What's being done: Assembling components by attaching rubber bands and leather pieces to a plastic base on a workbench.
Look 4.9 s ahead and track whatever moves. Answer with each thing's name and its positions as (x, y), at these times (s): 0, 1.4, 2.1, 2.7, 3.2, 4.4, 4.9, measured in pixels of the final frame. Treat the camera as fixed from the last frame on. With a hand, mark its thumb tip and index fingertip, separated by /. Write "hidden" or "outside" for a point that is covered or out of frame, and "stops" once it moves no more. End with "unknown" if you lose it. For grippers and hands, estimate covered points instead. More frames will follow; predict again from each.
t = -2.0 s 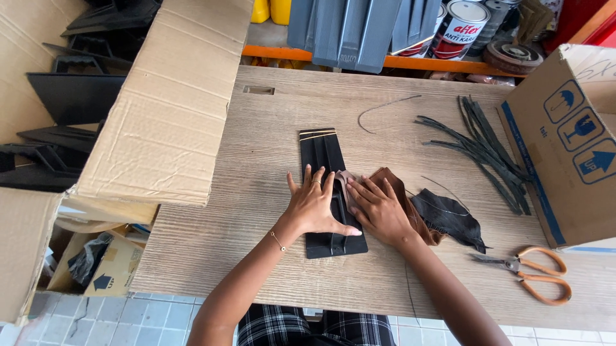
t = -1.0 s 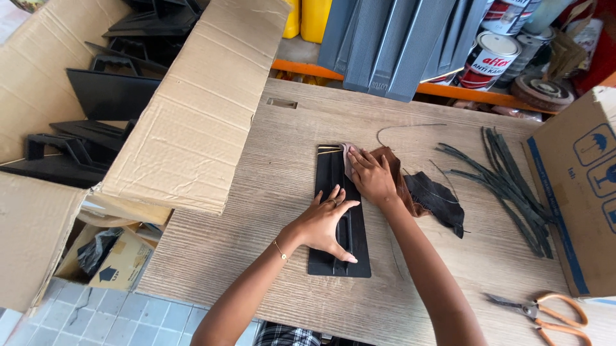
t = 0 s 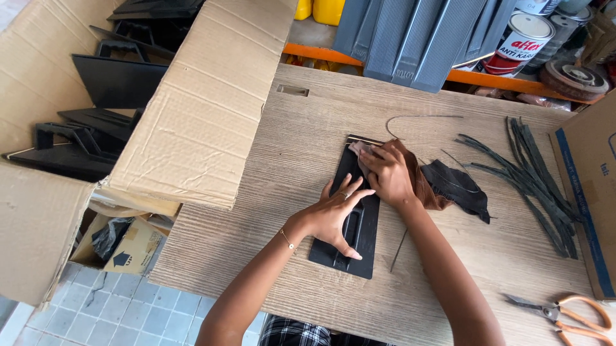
pink, brown and black patchwork rag: (422, 181) (432, 211) (433, 203) (442, 236) (432, 175) (409, 163) (412, 163)
right hand: (374, 174)/(359, 158) (368, 209)/(364, 185) (367, 199)/(368, 172) (374, 233)/(371, 205) (377, 146)/(373, 137) (352, 152)/(346, 142) (359, 163)/(348, 156)

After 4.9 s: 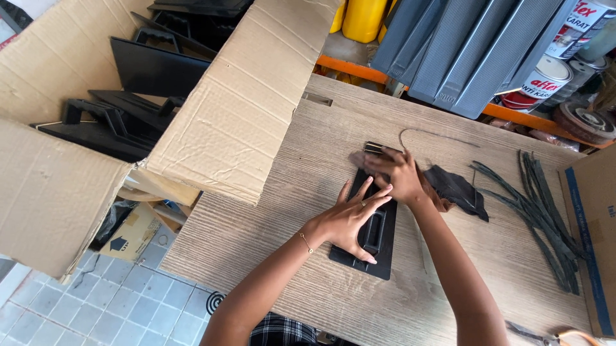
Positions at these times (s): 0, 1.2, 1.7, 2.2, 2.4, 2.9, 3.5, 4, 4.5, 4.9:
pink, brown and black patchwork rag: (428, 185) (427, 184) (427, 194) (432, 200) (434, 206) (439, 223) (450, 237) (437, 202) (438, 205) (432, 208)
left hand: (372, 267)/(390, 199) (387, 259)/(398, 220) (378, 258)/(394, 223) (376, 258)/(392, 228) (375, 255)/(392, 227) (376, 254)/(393, 231) (383, 256)/(388, 199) (383, 256)/(388, 196) (384, 256)/(380, 190) (381, 249)/(380, 190)
right hand: (376, 178)/(366, 170) (368, 149)/(365, 149) (363, 170)/(363, 168) (375, 175)/(374, 160) (381, 172)/(384, 156) (385, 193)/(386, 177) (392, 214)/(384, 196) (390, 174)/(384, 156) (389, 179)/(379, 159) (388, 174)/(382, 154)

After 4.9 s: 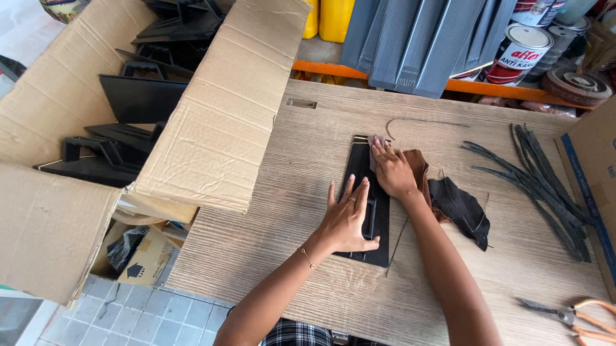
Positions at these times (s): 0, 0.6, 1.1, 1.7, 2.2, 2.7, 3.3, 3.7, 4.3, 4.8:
pink, brown and black patchwork rag: (430, 195) (446, 262) (443, 231) (437, 195) (466, 215) (461, 227) (463, 227) (458, 221) stops
black plastic trowel with rubber bands: (367, 199) (364, 198) (364, 200) (362, 198) (363, 200) (365, 198) (384, 204) stops
dark green plastic tie strip: hidden hidden hidden hidden hidden hidden hidden (555, 224) (590, 217) (580, 222)
left hand: (376, 242)/(367, 183) (386, 243)/(368, 186) (379, 243)/(368, 187) (372, 238)/(364, 184) (374, 240)/(366, 186) (378, 235)/(373, 188) (506, 236)/(502, 217) (549, 220)/(543, 209) (586, 222)/(585, 219) (574, 224)/(577, 220)
right hand: (379, 167)/(371, 147) (379, 266)/(370, 246) (382, 206)/(376, 182) (385, 159)/(389, 141) (409, 181)/(409, 162) (433, 206)/(427, 202) (577, 221)/(577, 211) (556, 228)/(559, 228) (587, 227)/(582, 225) (571, 231)/(578, 226)

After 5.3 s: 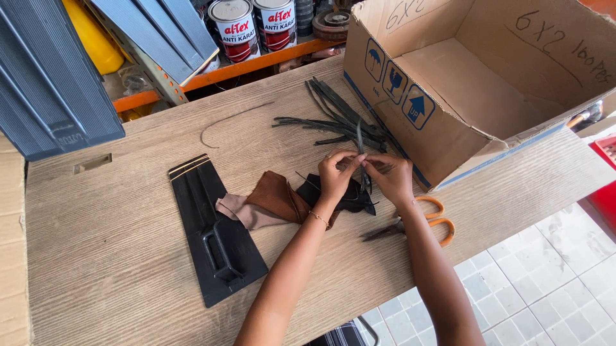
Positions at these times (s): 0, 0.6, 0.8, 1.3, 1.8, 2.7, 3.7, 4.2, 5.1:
dark green plastic tie strip: (361, 152) (360, 150) (359, 150) (366, 160) (362, 146) (395, 213) (238, 293) (236, 261) (181, 211)
left hand: (364, 157)/(360, 155) (362, 155)/(357, 154) (363, 156)/(357, 157) (340, 145)/(342, 150) (285, 143)/(288, 145) (345, 175)/(320, 145) (220, 258)/(228, 256) (188, 225)/(199, 222) (90, 189)/(103, 176)
right hand: (363, 163)/(364, 160) (362, 165)/(362, 161) (364, 165)/(364, 161) (384, 154)/(386, 151) (414, 147)/(418, 148) (388, 209)/(388, 211) (218, 240)/(212, 222) (248, 287)/(239, 268) (255, 247)/(251, 251)

